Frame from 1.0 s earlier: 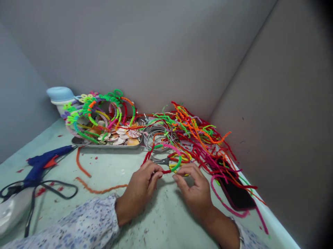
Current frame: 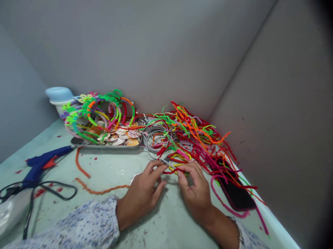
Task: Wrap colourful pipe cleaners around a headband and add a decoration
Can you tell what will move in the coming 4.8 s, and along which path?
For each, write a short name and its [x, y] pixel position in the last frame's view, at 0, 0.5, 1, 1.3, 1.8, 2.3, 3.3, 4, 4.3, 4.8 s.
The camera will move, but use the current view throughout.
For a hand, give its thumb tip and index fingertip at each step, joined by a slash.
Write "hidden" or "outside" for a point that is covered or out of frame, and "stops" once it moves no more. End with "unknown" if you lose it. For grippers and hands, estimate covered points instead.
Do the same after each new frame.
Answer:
metal headband wrapped in coloured pipe cleaners: [173, 154] [183, 159] [186, 159] [171, 158] [166, 161] [166, 159] stops
red pipe cleaner: [170, 172] [173, 188] [165, 188] [157, 168] [142, 189] [139, 187] [150, 159] [156, 155] stops
left hand: [163, 182]/[169, 169] [164, 190]/[174, 187] [177, 222]/[180, 213] [163, 182]/[169, 182] [163, 178]/[170, 174] [164, 178]/[168, 178] [163, 180]/[163, 184] [164, 179]/[163, 183] stops
right hand: [181, 172]/[178, 170] [186, 167]/[184, 165] [189, 168]/[187, 165] [180, 174]/[177, 171] [175, 179]/[172, 178] [173, 182]/[170, 180] [172, 183]/[168, 181] stops

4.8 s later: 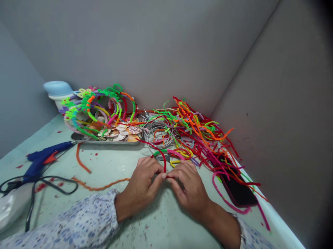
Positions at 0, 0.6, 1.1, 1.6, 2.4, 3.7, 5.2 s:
left hand: [165, 173]/[162, 180] [165, 173]/[161, 181] [165, 174]/[166, 171] [166, 174]/[168, 175] [165, 174]/[171, 173] [165, 173]/[167, 176] [164, 174]/[167, 176]

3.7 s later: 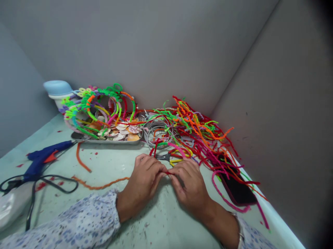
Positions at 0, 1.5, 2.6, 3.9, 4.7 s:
red pipe cleaner: [156, 154] [156, 155] [156, 158] [161, 165] [165, 181]
left hand: [164, 172]/[166, 175] [164, 173]/[167, 175] [165, 174]/[166, 179] [157, 168]/[164, 162] [159, 169]/[166, 169]
right hand: [174, 176]/[169, 174] [172, 177]/[168, 175] [172, 176]/[168, 175] [183, 171]/[178, 168] [183, 169]/[179, 167]

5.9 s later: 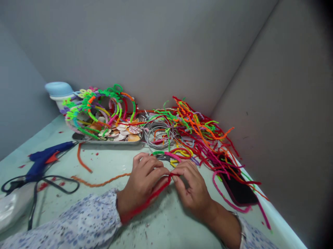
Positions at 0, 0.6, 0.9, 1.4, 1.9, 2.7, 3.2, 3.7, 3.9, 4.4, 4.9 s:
red pipe cleaner: [150, 199] [147, 172] [147, 167] [150, 159] [153, 155] [152, 158] [153, 157] [155, 156] [155, 155] [156, 155] [157, 152]
left hand: [166, 175]/[170, 174] [164, 178]/[170, 177] [164, 177]/[168, 177] [164, 176]/[163, 181] [165, 174]/[167, 174] [165, 173]/[165, 176] [165, 176]/[163, 180] [167, 174]/[163, 179] [166, 173]/[163, 179] [165, 173]/[162, 181] [166, 173]/[166, 174]
right hand: [176, 177]/[173, 176] [176, 179]/[171, 177] [175, 179]/[170, 177] [174, 180]/[168, 179] [176, 176]/[172, 175] [175, 176]/[170, 176] [172, 179]/[169, 178] [172, 177]/[169, 179] [171, 177]/[169, 178] [171, 181]/[168, 181] [173, 176]/[171, 176]

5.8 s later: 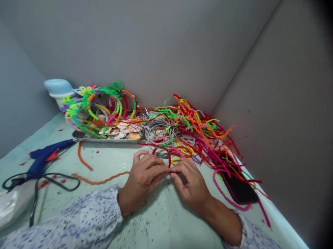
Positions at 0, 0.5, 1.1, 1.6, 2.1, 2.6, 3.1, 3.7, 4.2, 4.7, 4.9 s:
red pipe cleaner: [160, 147] [160, 151] [161, 152] [161, 153] [156, 153] [155, 153] [155, 153] [167, 171] [169, 171] [163, 163] [164, 160]
left hand: [168, 171]/[171, 171] [168, 171]/[172, 171] [168, 171]/[171, 171] [168, 171]/[171, 171] [168, 171]/[169, 174] [167, 170]/[168, 173] [167, 171]/[168, 174] [167, 171]/[168, 175] [166, 169]/[168, 173] [158, 161]/[159, 152] [158, 162]/[160, 154]
right hand: [174, 174]/[171, 173] [176, 175]/[172, 174] [176, 175]/[172, 175] [176, 175]/[173, 174] [174, 175]/[171, 175] [175, 175]/[171, 175] [175, 175]/[171, 174] [175, 175]/[171, 174] [174, 174]/[170, 171] [178, 170]/[173, 167] [183, 167]/[179, 164]

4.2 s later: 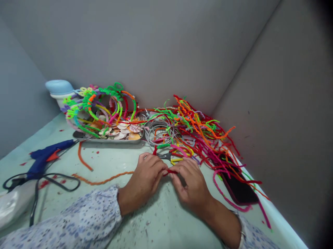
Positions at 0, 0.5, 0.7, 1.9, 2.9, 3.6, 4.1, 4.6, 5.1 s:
metal headband wrapped in coloured pipe cleaners: [169, 149] [171, 150] [174, 150] [169, 150] [168, 150] [167, 150] [182, 150] [173, 150] [168, 150]
red pipe cleaner: [169, 172] [163, 164] [164, 161] [168, 170] [169, 170] [163, 183] [170, 174] [168, 177] [165, 187]
left hand: [166, 170]/[168, 173] [158, 162]/[159, 152] [158, 162]/[160, 155] [168, 171]/[170, 173] [169, 171]/[170, 177] [171, 175]/[165, 184] [164, 163]/[167, 168] [163, 170]/[170, 170] [166, 171]/[169, 169]
right hand: [174, 175]/[170, 172] [178, 170]/[173, 168] [183, 167]/[179, 165] [176, 173]/[173, 171] [175, 174]/[171, 172] [175, 177]/[169, 174] [189, 165]/[185, 162] [179, 169]/[176, 168] [175, 174]/[171, 172]

